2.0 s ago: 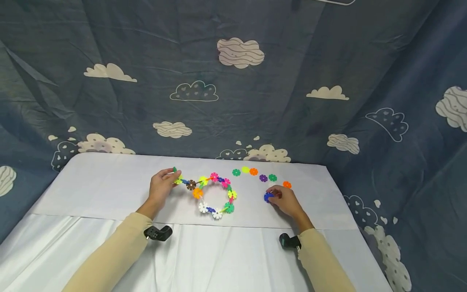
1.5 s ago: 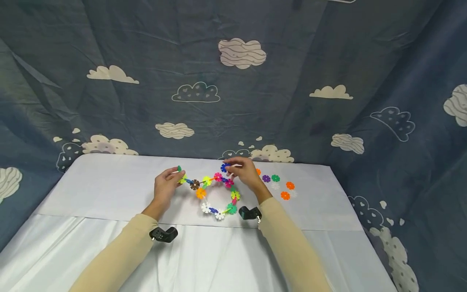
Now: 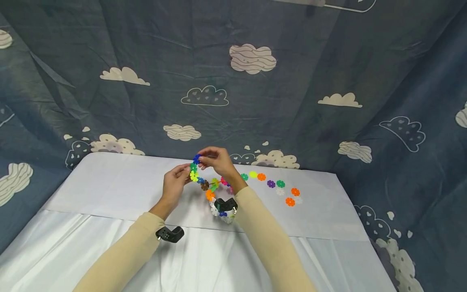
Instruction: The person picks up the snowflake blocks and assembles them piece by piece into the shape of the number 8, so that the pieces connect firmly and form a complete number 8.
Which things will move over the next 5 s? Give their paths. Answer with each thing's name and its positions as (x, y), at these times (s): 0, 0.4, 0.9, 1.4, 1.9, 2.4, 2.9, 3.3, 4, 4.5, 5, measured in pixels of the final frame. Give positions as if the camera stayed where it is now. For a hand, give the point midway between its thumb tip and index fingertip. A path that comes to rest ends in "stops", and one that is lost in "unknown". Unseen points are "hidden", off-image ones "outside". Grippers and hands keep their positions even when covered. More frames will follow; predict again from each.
multicolored snowflake block ring with tail: (215, 183) (217, 183) (218, 183) (217, 184) (217, 185) (217, 187) (218, 186) (217, 187) (216, 189) (214, 194) (214, 193)
blue snowflake block: (197, 159) (199, 160) (200, 160) (201, 161) (201, 163) (203, 163) (200, 164) (199, 165) (196, 169) (190, 175) (189, 175)
right hand: (206, 156) (209, 157) (210, 158) (210, 159) (211, 161) (212, 162) (209, 162) (209, 163) (218, 166) (262, 179) (292, 193)

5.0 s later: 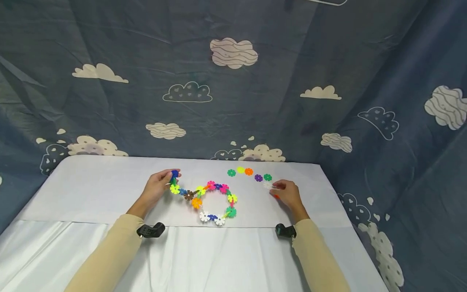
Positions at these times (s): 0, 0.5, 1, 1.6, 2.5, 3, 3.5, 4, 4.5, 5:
blue snowflake block: (175, 174) (177, 172) (178, 168) (182, 164) stops
orange snowflake block: (277, 196) (278, 195) (273, 192) (212, 165) (190, 158) (189, 160) (185, 159) (187, 159) (190, 157) (191, 156)
left hand: (183, 171) (186, 172) (188, 170) (191, 166) stops
right hand: (278, 187) (284, 195) (279, 189) (219, 162) (199, 154) (197, 155) (193, 156) (194, 156) (198, 153) (198, 154)

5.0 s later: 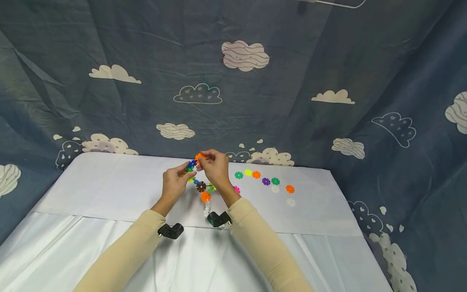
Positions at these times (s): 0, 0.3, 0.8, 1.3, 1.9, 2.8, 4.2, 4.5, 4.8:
multicolored snowflake block ring with tail: (211, 188) (210, 189) (208, 192) (209, 189) (212, 187) (210, 192) (208, 206) stops
blue snowflake block: (192, 164) (191, 165) (189, 167) (189, 166) (191, 166) (182, 171) (198, 179) stops
orange snowflake block: (200, 157) (199, 158) (197, 160) (197, 160) (199, 162) (190, 167) (203, 174) stops
left hand: (200, 166) (199, 166) (198, 168) (199, 168) (202, 168) (200, 166) (210, 171) stops
right hand: (206, 155) (205, 156) (203, 159) (204, 159) (208, 159) (222, 186) (245, 173) stops

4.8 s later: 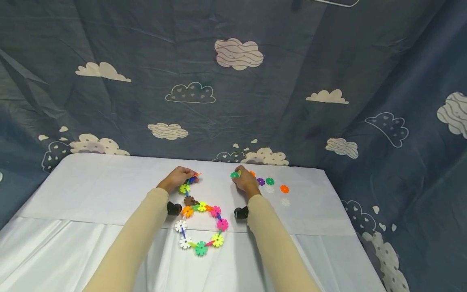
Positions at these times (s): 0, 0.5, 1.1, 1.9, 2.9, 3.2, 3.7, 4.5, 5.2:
blue snowflake block: (192, 180) (189, 173) (191, 170) (193, 170) (194, 172) (195, 173) (194, 171) stops
green snowflake block: (235, 175) (237, 178) (217, 176) (210, 170) (212, 169) (212, 170) (211, 171) (209, 171) (205, 172)
left hand: (202, 173) (206, 172) (208, 172) stops
right hand: (241, 174) (243, 178) (224, 175) (218, 169) (219, 171) (220, 171) (219, 172) (216, 173) (213, 174)

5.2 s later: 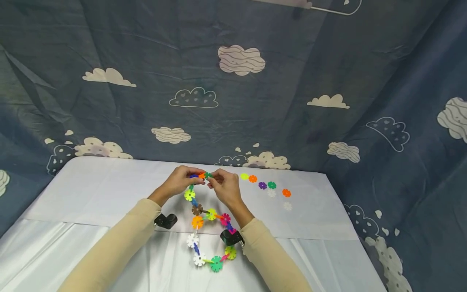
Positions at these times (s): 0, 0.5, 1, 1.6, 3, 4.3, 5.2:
blue snowflake block: (193, 176) (195, 176) (196, 179) (197, 175) (199, 174) (195, 178) (198, 185)

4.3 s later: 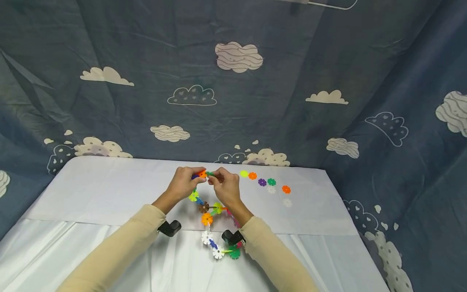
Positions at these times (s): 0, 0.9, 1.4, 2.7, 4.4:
blue snowflake block: (195, 176) (197, 183) (198, 187) (197, 183) (188, 187)
orange snowflake block: (202, 174) (201, 177) (203, 179) (200, 175) (190, 178)
left hand: (214, 173) (212, 175) (209, 180) (208, 173) (200, 179)

